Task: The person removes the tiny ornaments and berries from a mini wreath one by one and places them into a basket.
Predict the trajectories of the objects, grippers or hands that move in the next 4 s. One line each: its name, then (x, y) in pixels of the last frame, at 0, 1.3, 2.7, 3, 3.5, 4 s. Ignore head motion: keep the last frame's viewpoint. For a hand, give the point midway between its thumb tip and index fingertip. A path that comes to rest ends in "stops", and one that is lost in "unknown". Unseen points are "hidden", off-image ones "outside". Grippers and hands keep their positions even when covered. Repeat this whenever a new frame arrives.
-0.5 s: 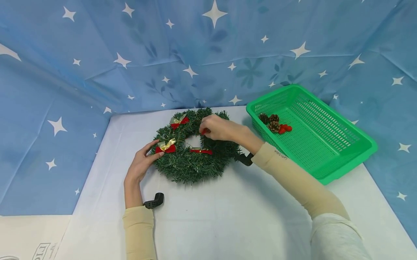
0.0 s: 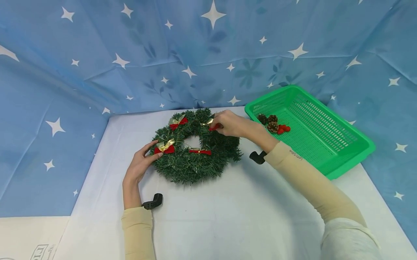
small red berry ornament: (217, 126) (249, 115) (282, 121) (285, 125) hidden hidden
right hand: (217, 129) (251, 118) (281, 125) (285, 129) (290, 133) (290, 136)

